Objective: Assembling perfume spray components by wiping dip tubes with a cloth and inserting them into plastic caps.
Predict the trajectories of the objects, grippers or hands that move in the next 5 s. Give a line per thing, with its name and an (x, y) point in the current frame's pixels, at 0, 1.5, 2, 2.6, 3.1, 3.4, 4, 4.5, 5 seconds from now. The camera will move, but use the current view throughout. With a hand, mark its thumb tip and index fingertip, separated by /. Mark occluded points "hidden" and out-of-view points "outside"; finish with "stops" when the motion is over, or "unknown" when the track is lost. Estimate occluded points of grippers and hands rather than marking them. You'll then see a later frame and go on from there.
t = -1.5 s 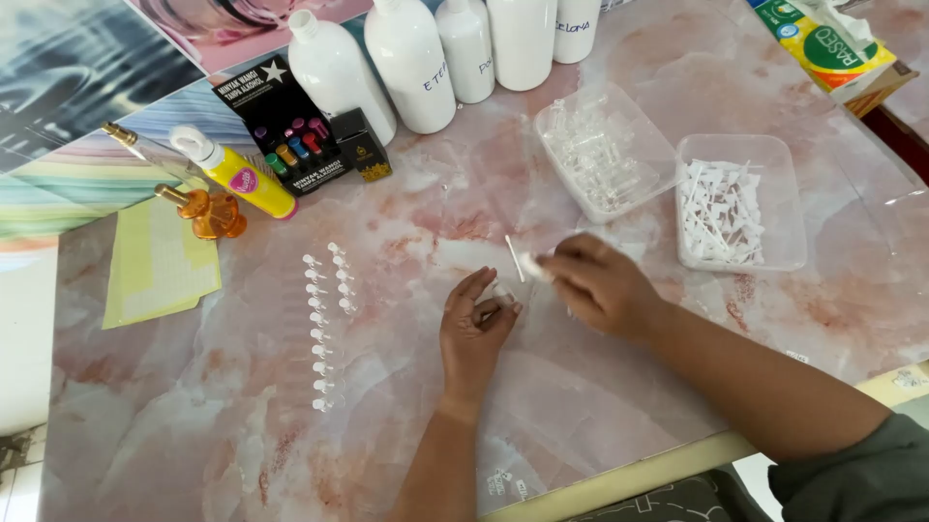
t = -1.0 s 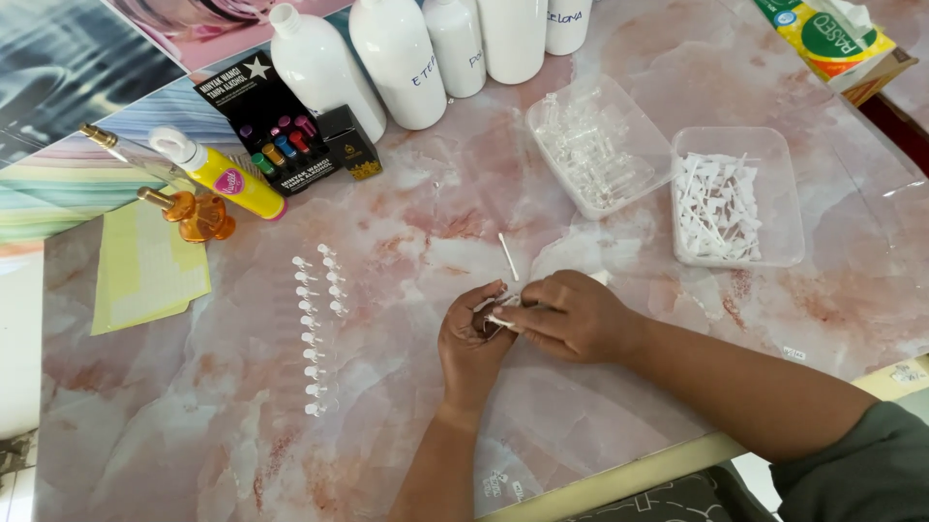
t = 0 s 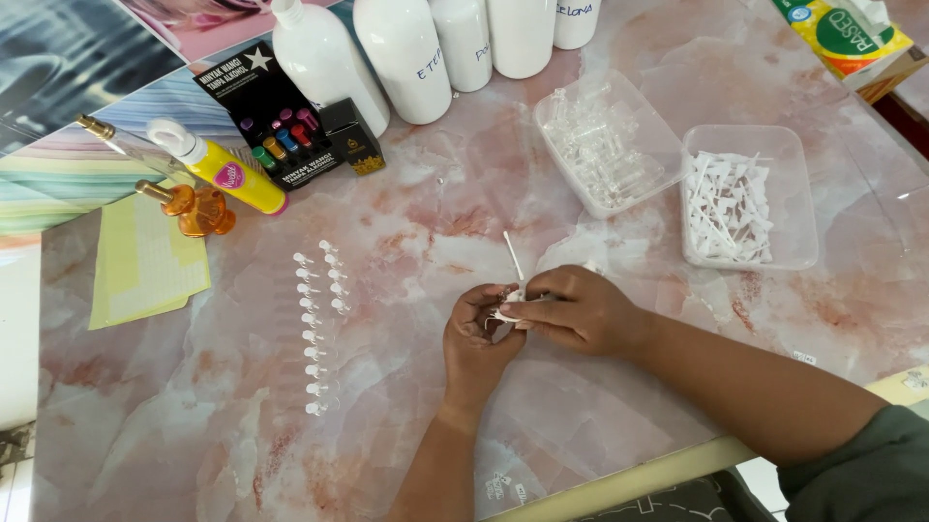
cream wiping cloth: (511, 306) (513, 314) (552, 320) (543, 312) (531, 312) (537, 318) (500, 315) (504, 324) (513, 316)
small clear glass vial: (499, 323) (505, 332) (522, 315) (514, 312) (494, 318) hidden hidden hidden hidden
left hand: (532, 325)/(504, 291) (525, 333)/(501, 302) (536, 325)/(506, 296) (528, 320)/(494, 295) (544, 330)/(466, 263) (529, 325)/(530, 304) (515, 321)/(510, 294) (538, 310)/(512, 291) (525, 333)/(513, 316)
right hand: (523, 321)/(506, 308) (532, 322)/(510, 318) (529, 289)/(523, 283) (556, 262)/(543, 275) (519, 303)/(507, 292) (552, 275)/(536, 262) (520, 313)/(516, 299) (519, 325)/(517, 309) (523, 306)/(522, 296)

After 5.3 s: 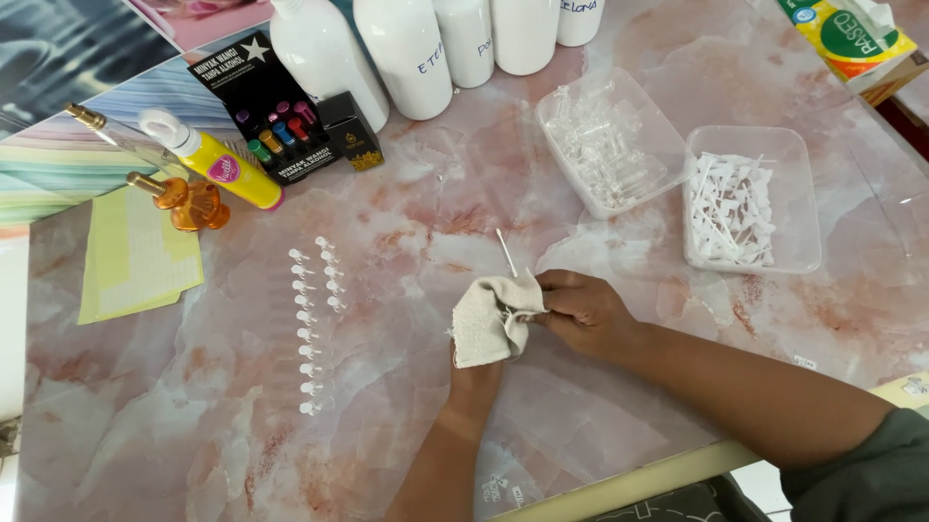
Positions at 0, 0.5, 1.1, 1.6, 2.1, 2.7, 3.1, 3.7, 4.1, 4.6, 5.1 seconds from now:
cream wiping cloth: (493, 318) (501, 312) (516, 314) (498, 320) (517, 310) (514, 317) (523, 305) (522, 311) (523, 308) (531, 285) (529, 281)
left hand: (519, 324)/(515, 306) (501, 330)/(507, 316) (507, 314)/(505, 295) (521, 329)/(502, 292) (509, 331)/(497, 295) (508, 332)/(501, 291) (503, 324)/(502, 307) (513, 308)/(510, 296) (518, 310)/(512, 300) (460, 308)/(438, 274) (535, 316)/(511, 284)
right hand: (523, 310)/(518, 304) (517, 311)/(512, 291) (524, 312)/(520, 282) (524, 329)/(524, 322) (528, 308)/(523, 295) (526, 310)/(516, 302) (534, 299)/(536, 295) (526, 308)/(524, 298) (532, 288)/(523, 277) (538, 261)/(536, 242) (522, 308)/(533, 298)

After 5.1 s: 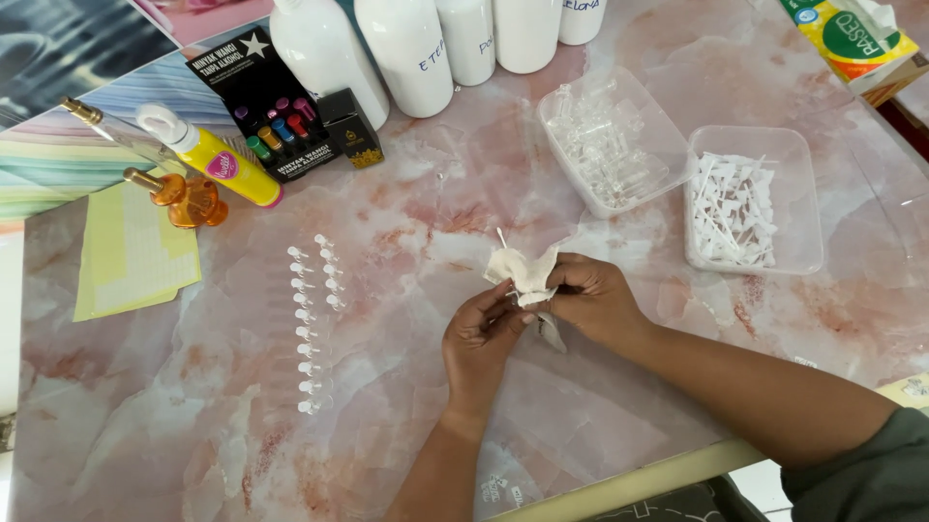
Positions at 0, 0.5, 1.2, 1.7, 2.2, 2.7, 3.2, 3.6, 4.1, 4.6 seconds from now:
cream wiping cloth: (528, 280) (523, 284) (519, 299) (523, 304) (523, 328) (519, 327) (513, 335) (516, 326) (544, 269) (541, 319)
left hand: (534, 315)/(511, 282) (512, 307)/(476, 267) (512, 318)/(492, 272) (528, 325)/(506, 275) (523, 333)/(489, 266) (496, 313)/(504, 272) (487, 312)/(503, 277) (490, 305)/(491, 268) (506, 316)/(499, 278) (507, 300)/(495, 280)
right hand: (522, 307)/(532, 297) (517, 296)/(518, 294) (528, 310)/(511, 286) (534, 307)/(528, 306) (539, 323)/(533, 323) (539, 331)/(532, 336) (531, 333)/(518, 336) (531, 318)/(520, 318) (574, 240)/(558, 211) (538, 292)/(521, 262)

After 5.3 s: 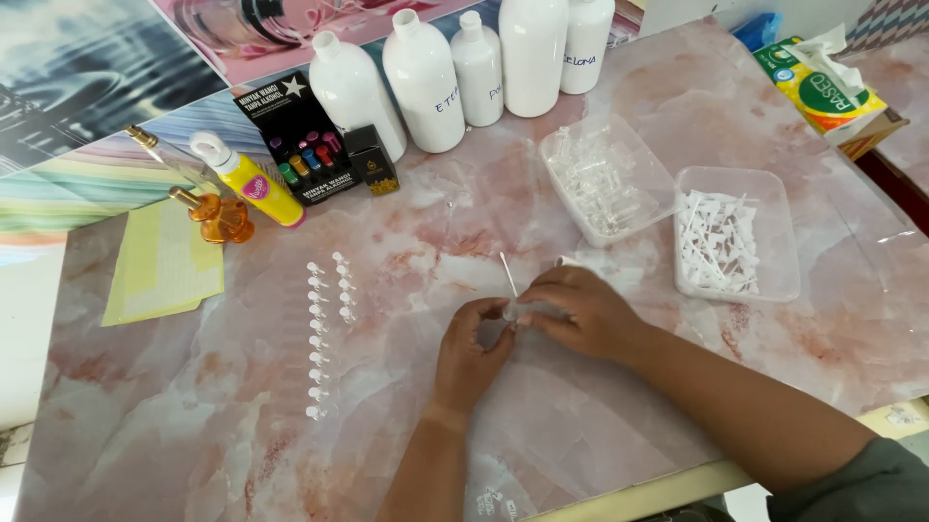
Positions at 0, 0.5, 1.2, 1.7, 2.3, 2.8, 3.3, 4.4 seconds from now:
small clear glass vial: (511, 315) (509, 321) (502, 319) (505, 317) (508, 310) (482, 295) (479, 294) hidden
left hand: (513, 325)/(504, 300) (519, 335)/(502, 286) (521, 335)/(501, 286) (517, 328)/(498, 276) (512, 323)/(490, 274) (475, 316)/(463, 277) (484, 314)/(463, 275) (729, 188)/(698, 202)
right hand: (522, 317)/(518, 301) (516, 321)/(509, 311) (509, 323)/(500, 314) (511, 326)/(501, 308) (516, 314)/(508, 295) (487, 300)/(489, 287) (489, 307)/(481, 276) (706, 264)/(701, 263)

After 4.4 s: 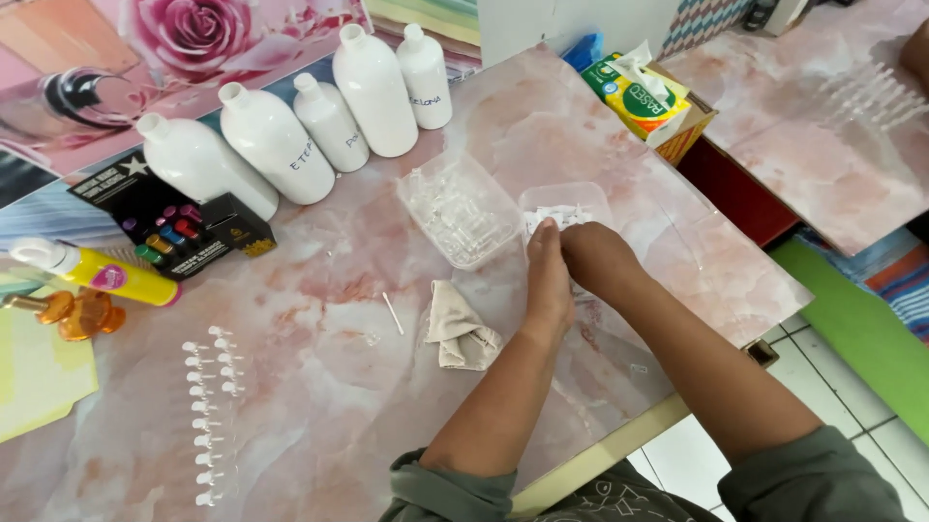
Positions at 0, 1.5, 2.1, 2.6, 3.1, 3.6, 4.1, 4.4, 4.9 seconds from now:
left hand: (550, 212)/(542, 221) (396, 359)/(375, 351) (395, 360)/(379, 343) (392, 368)/(382, 353) (395, 370)/(385, 351) (392, 373)/(384, 346) (390, 372)/(375, 343) (394, 375)/(385, 345) (410, 378)/(392, 354)
right hand: (573, 267)/(569, 266) (386, 360)/(373, 335) (386, 356)/(363, 327) (391, 359)/(365, 327) (388, 368)/(368, 321) (395, 355)/(373, 334) (392, 350)/(382, 321) (391, 345)/(379, 337) (392, 349)/(396, 348)

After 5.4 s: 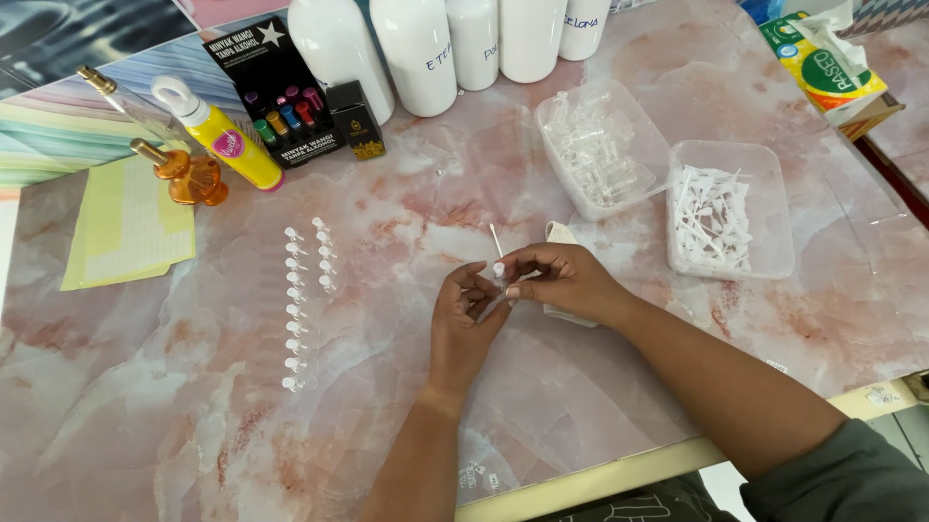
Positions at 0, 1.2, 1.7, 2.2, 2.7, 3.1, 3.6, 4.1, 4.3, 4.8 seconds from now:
small clear glass vial: (493, 284) (491, 289) (375, 291) (333, 308) (326, 309) stops
white plastic cap with stem: (498, 270) (491, 274) (368, 286) (329, 304) (323, 304) stops
left hand: (515, 299)/(488, 268) (492, 298)/(486, 269) (392, 327)/(330, 307) (368, 321)/(312, 323) (370, 320)/(308, 327) (370, 319)/(299, 331) (372, 317)/(299, 328) (373, 319)/(302, 331) (400, 316)/(331, 304) (573, 320)/(573, 289)
right hand: (508, 294)/(501, 267) (505, 296)/(494, 268) (379, 303)/(369, 256) (339, 316)/(325, 270) (342, 312)/(325, 269) (344, 311)/(328, 269) (343, 313)/(329, 272) (348, 311)/(329, 271) (364, 283)/(340, 251) (557, 290)/(539, 274)

